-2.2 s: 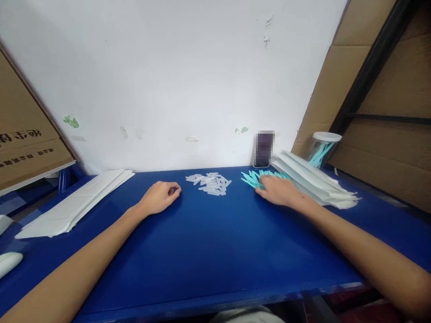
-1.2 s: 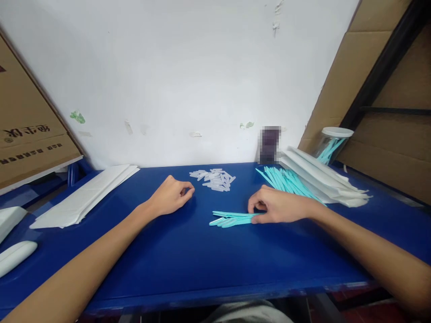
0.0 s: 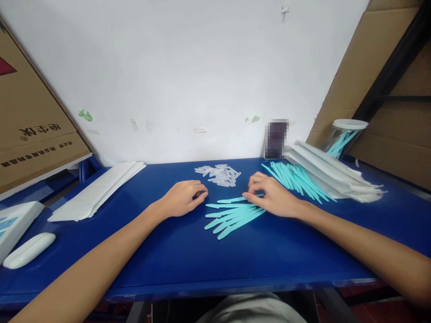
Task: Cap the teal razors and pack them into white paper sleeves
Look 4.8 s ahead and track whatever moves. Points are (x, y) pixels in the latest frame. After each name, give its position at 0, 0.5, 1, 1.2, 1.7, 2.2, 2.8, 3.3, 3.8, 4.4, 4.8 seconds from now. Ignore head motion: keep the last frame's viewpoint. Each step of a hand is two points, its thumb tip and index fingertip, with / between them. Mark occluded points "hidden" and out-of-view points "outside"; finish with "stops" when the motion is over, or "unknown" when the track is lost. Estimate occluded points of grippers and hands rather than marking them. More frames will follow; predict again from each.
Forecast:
left hand: (206, 194)/(206, 198) (218, 219)/(220, 214) (208, 210)/(210, 211) (207, 207)/(209, 208) (214, 221)/(208, 224) (217, 221)/(209, 219) (216, 204)/(209, 204) (216, 204)/(209, 205) (210, 200)/(207, 204) (212, 194)/(207, 198) (214, 189)/(223, 183)
right hand: (241, 194)/(253, 203) (246, 223)/(243, 217) (246, 222)/(248, 217) (248, 224)/(255, 221) (249, 218)/(254, 218) (248, 219)/(247, 215) (256, 222)/(260, 219) (247, 230)/(252, 225) (245, 197)/(245, 199) (241, 197)/(247, 200) (243, 197)/(241, 197)

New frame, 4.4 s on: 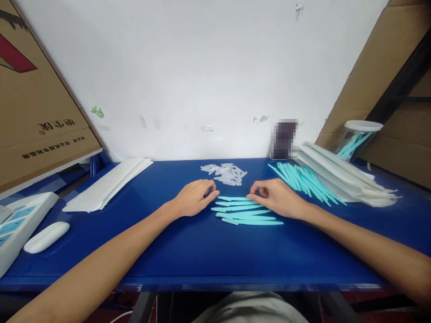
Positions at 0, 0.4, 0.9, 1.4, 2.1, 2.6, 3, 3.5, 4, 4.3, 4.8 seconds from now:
small bunch of teal razors: hidden hidden hidden hidden hidden hidden hidden hidden hidden (280, 171) (262, 181)
left hand: (218, 192)/(213, 196) (221, 187)/(229, 181) (211, 189)/(216, 190) (208, 188)/(214, 189) (211, 191)/(219, 188) (211, 190)/(220, 188) (213, 191)/(220, 188) (214, 191)/(221, 189) (231, 217)/(240, 202) (230, 219)/(240, 202) (226, 201)/(232, 193)
right hand: (247, 196)/(253, 199) (249, 196)/(247, 196) (250, 196)/(249, 199) (254, 196)/(252, 199) (249, 225)/(238, 205) (248, 214)/(238, 206) (249, 224)/(233, 209) (248, 207)/(237, 195) (278, 177)/(287, 181) (281, 176)/(288, 181) (274, 187)/(276, 188)

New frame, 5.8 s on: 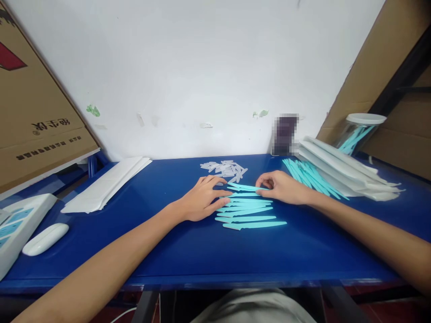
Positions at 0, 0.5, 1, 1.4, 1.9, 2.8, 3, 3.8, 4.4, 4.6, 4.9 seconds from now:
teal razor: hidden hidden hidden hidden hidden (242, 185) (242, 185) (244, 185) (247, 167) (249, 170) (247, 178)
left hand: (229, 200)/(235, 196) (229, 201)/(233, 198) (229, 201)/(233, 198) (227, 201)/(236, 194) (226, 198)/(234, 190) (214, 186)/(217, 183) (213, 185)/(216, 181) (214, 187)/(218, 184) (212, 189)/(220, 187) (214, 182)/(215, 182) (216, 183)/(216, 185)
right hand: (256, 192)/(259, 192) (252, 194)/(252, 193) (255, 198)/(257, 202) (255, 194)/(257, 199) (292, 171)/(300, 174) (252, 188)/(254, 189) (256, 181)/(258, 184) (258, 184)/(262, 186) (263, 171)/(266, 174) (266, 172)/(268, 176) (266, 176)/(268, 180)

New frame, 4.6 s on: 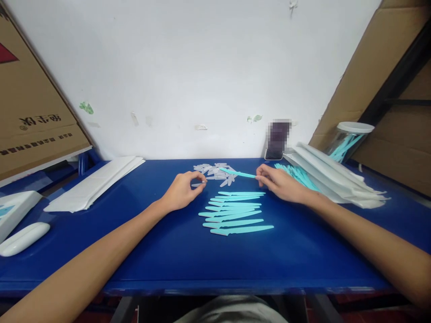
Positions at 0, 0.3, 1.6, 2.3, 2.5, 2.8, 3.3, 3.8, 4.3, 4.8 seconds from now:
teal razor: (240, 174) (239, 182) (237, 187) stops
clear plastic razor cap: (205, 182) (208, 185) (200, 185) (206, 189) (210, 191) (211, 191) (210, 192) (213, 192) (214, 191) (218, 190)
left hand: (205, 184)/(206, 185) (207, 186)/(207, 188) (199, 187)/(199, 188) (205, 189)/(203, 191) (207, 190)/(208, 193) (207, 191)/(208, 193) (206, 194)/(205, 196) (210, 192)/(209, 195) (209, 191)/(209, 195) (214, 188)/(216, 189)
right hand: (257, 176)/(260, 180) (257, 180)/(259, 185) (253, 185)/(249, 188) (253, 188)/(252, 189) (254, 191)/(258, 194) (255, 191)/(262, 196) (257, 188)/(262, 191) (257, 189)/(254, 191) (257, 188)/(252, 189) (250, 190)/(246, 191)

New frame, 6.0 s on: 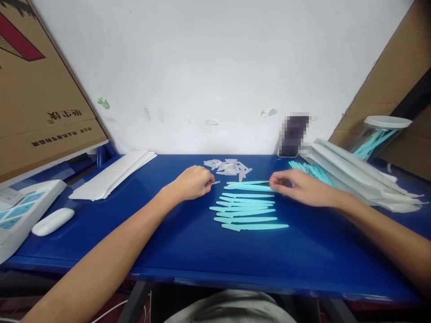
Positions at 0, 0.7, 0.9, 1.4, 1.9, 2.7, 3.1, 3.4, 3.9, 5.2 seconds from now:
teal razor: hidden (250, 186) (249, 185) (248, 183) (249, 175) (248, 188) stops
clear plastic razor cap: (216, 182) (220, 182) (223, 183) (228, 183) (229, 177) (230, 187) stops
clear plastic razor cap: hidden hidden hidden hidden hidden hidden hidden (216, 183) (220, 191) (226, 194)
left hand: (208, 185)/(211, 188) (216, 185)/(219, 183) (219, 186)/(221, 186) (226, 181)/(229, 183) (222, 178)/(224, 178) (214, 177)/(214, 178) (218, 180)/(222, 174) (216, 183)/(214, 186) (216, 192)/(217, 194) (221, 196)/(222, 198)
right hand: (269, 189)/(276, 194) (269, 188)/(273, 194) (269, 186)/(272, 193) (268, 182)/(267, 188) (273, 176)/(271, 181) (265, 188)/(267, 192) (264, 199)/(269, 200) (264, 198)/(270, 201) (264, 199)/(275, 201) (263, 194)/(266, 197)

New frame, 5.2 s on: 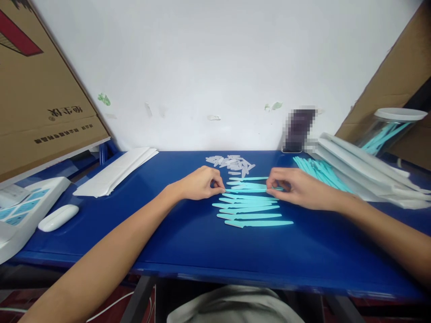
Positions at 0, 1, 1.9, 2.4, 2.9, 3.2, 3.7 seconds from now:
clear plastic razor cap: hidden hidden (213, 186) (220, 192) (222, 192) (228, 193) (224, 194)
left hand: (224, 193)/(225, 195) (227, 176)/(233, 173) (207, 185)/(215, 187) (220, 195)/(216, 196) (219, 194)/(220, 197) (228, 196)/(226, 199) (220, 175)/(223, 172)
right hand: (266, 191)/(270, 194) (270, 201)/(271, 203) (273, 198)/(282, 200) (271, 194)/(276, 196) (270, 193)/(276, 196) (267, 194)/(269, 197) (269, 204)/(272, 205)

